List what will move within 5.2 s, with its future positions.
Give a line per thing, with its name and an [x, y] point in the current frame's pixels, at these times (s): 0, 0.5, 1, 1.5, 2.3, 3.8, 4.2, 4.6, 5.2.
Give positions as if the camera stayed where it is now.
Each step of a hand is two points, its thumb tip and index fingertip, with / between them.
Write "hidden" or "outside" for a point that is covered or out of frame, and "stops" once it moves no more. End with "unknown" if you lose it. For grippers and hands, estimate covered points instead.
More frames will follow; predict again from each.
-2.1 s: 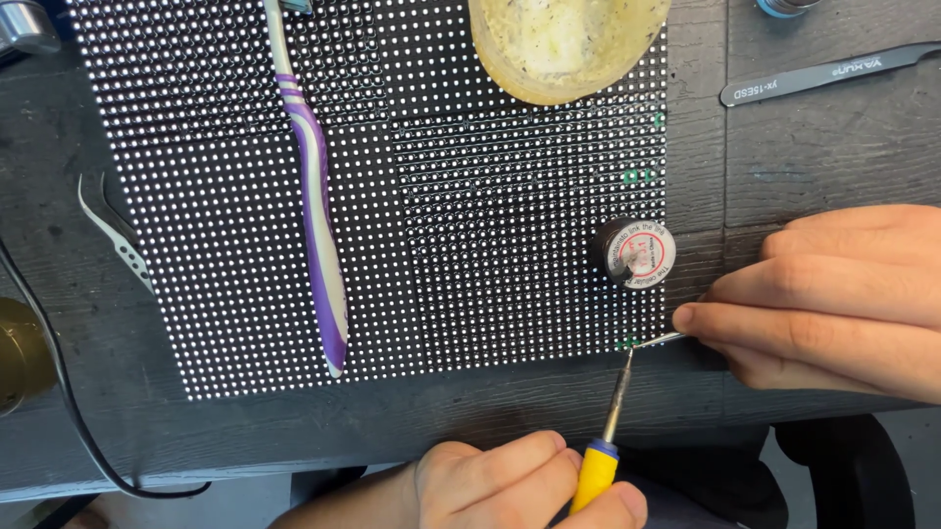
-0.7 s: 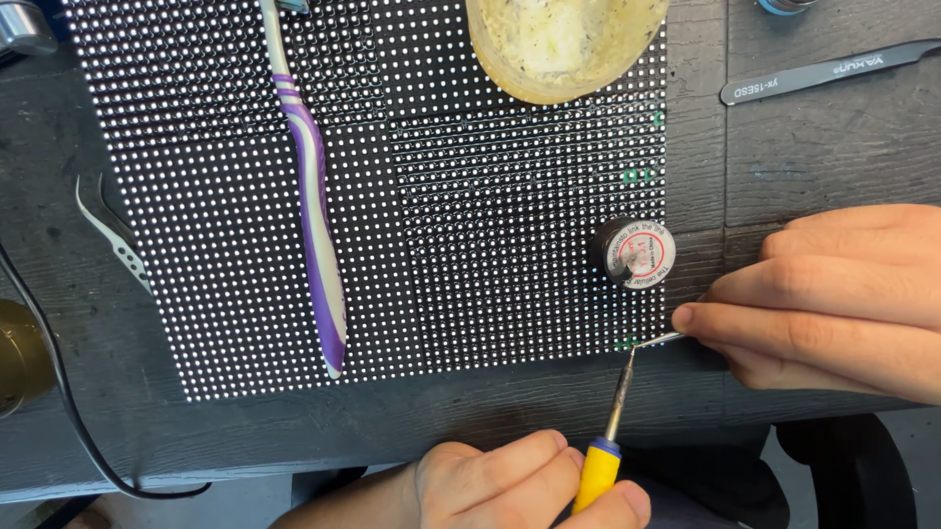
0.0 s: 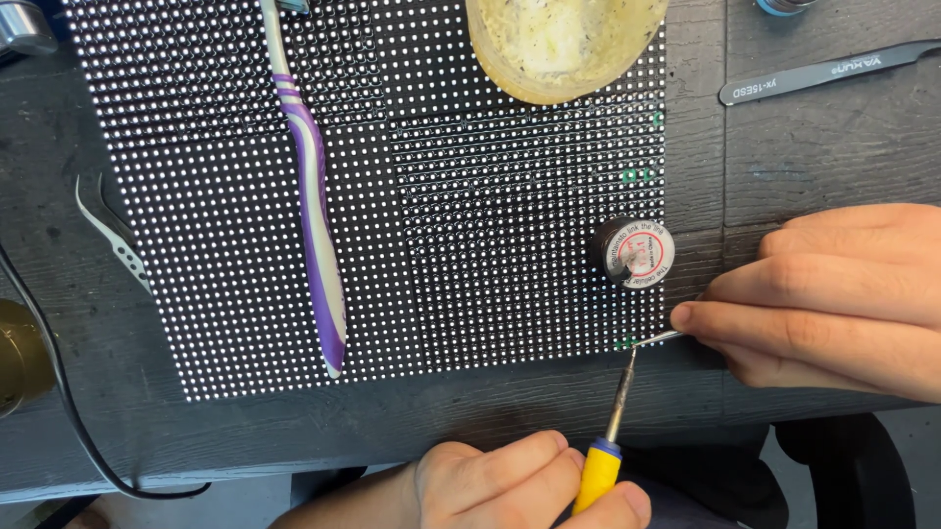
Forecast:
left hand: [581, 461]/[610, 484] [601, 470]/[632, 492] [597, 457]/[624, 494] [606, 465]/[632, 492] [603, 467]/[629, 503] [582, 456]/[606, 494] [576, 455]/[607, 493] [593, 453]/[624, 493] [619, 469]/[636, 481]

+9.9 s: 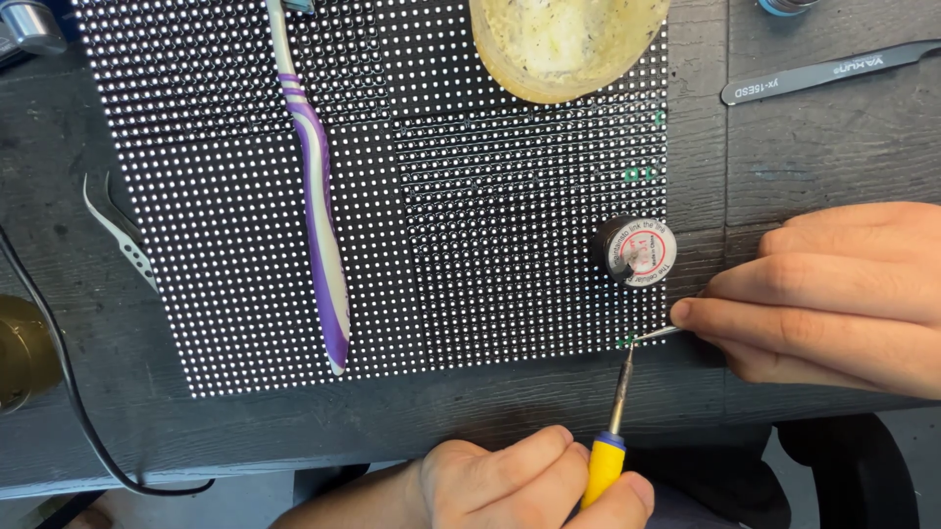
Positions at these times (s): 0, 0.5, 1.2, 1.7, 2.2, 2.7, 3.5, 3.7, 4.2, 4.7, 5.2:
left hand: [622, 467]/[642, 474] [615, 476]/[636, 477] [594, 465]/[608, 495] [606, 473]/[625, 490] [597, 469]/[623, 487] [629, 468]/[642, 481] [620, 471]/[639, 478] [618, 468]/[642, 479] [600, 477]/[619, 496] [625, 474]/[640, 480] [626, 471]/[641, 479]

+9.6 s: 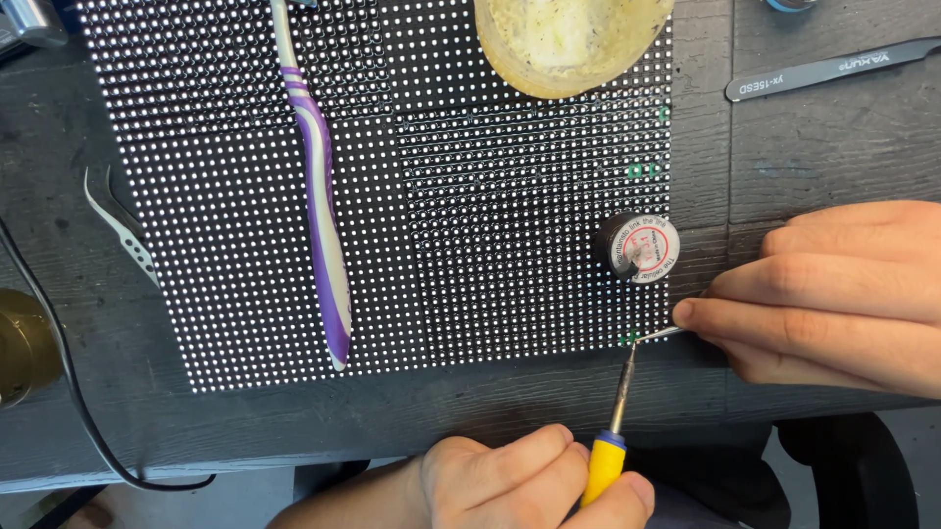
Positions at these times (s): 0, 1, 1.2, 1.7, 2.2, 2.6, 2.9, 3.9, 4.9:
left hand: [626, 468]/[642, 476] [611, 469]/[634, 479] [608, 470]/[631, 480] [599, 463]/[624, 481] [617, 460]/[633, 488] [630, 464]/[643, 476] [627, 463]/[641, 476] [618, 462]/[638, 482] [627, 454]/[643, 475]

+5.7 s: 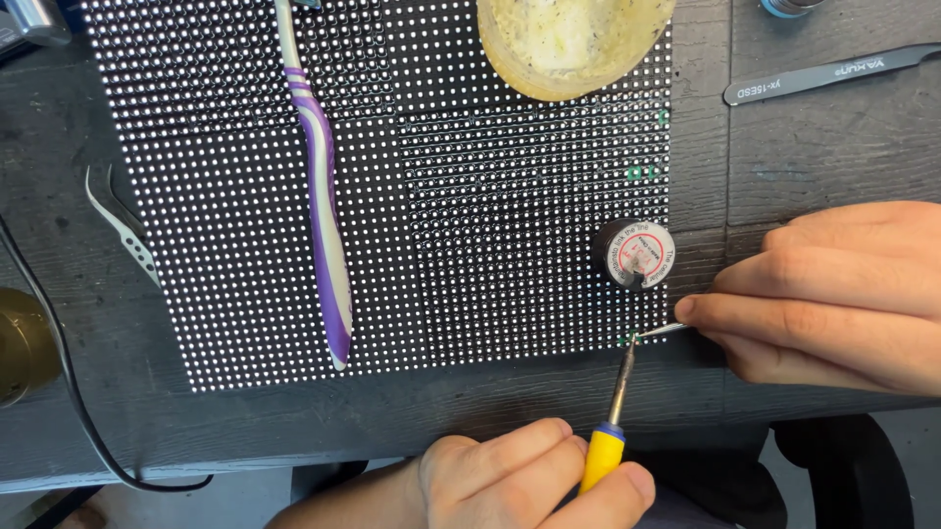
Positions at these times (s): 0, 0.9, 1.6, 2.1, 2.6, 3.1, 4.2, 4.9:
soldering iron with yellow and blue handle: [603, 453] [588, 486] outside outside outside [572, 512] [603, 465] [603, 457]
straight silver tweezers: [673, 326] [710, 306] [802, 220] stops
small blue solder wire spool: [790, 6] [790, 6] outside [796, 405] [744, 503] [768, 375] [723, 361] [724, 358]
black curved-tip tweezers: [837, 72] [837, 72] [818, 86] [875, 39] stops
left hand: [631, 452]/[643, 473] [601, 497]/[620, 514] outside outside outside outside [588, 442]/[610, 494] [616, 466]/[632, 478]
right hand: [705, 333]/[679, 308] [737, 317]/[712, 284] [822, 79]/outside [737, 522]/[783, 473] outside [740, 427]/[758, 352] [683, 379]/[685, 327] [685, 378]/[688, 322]

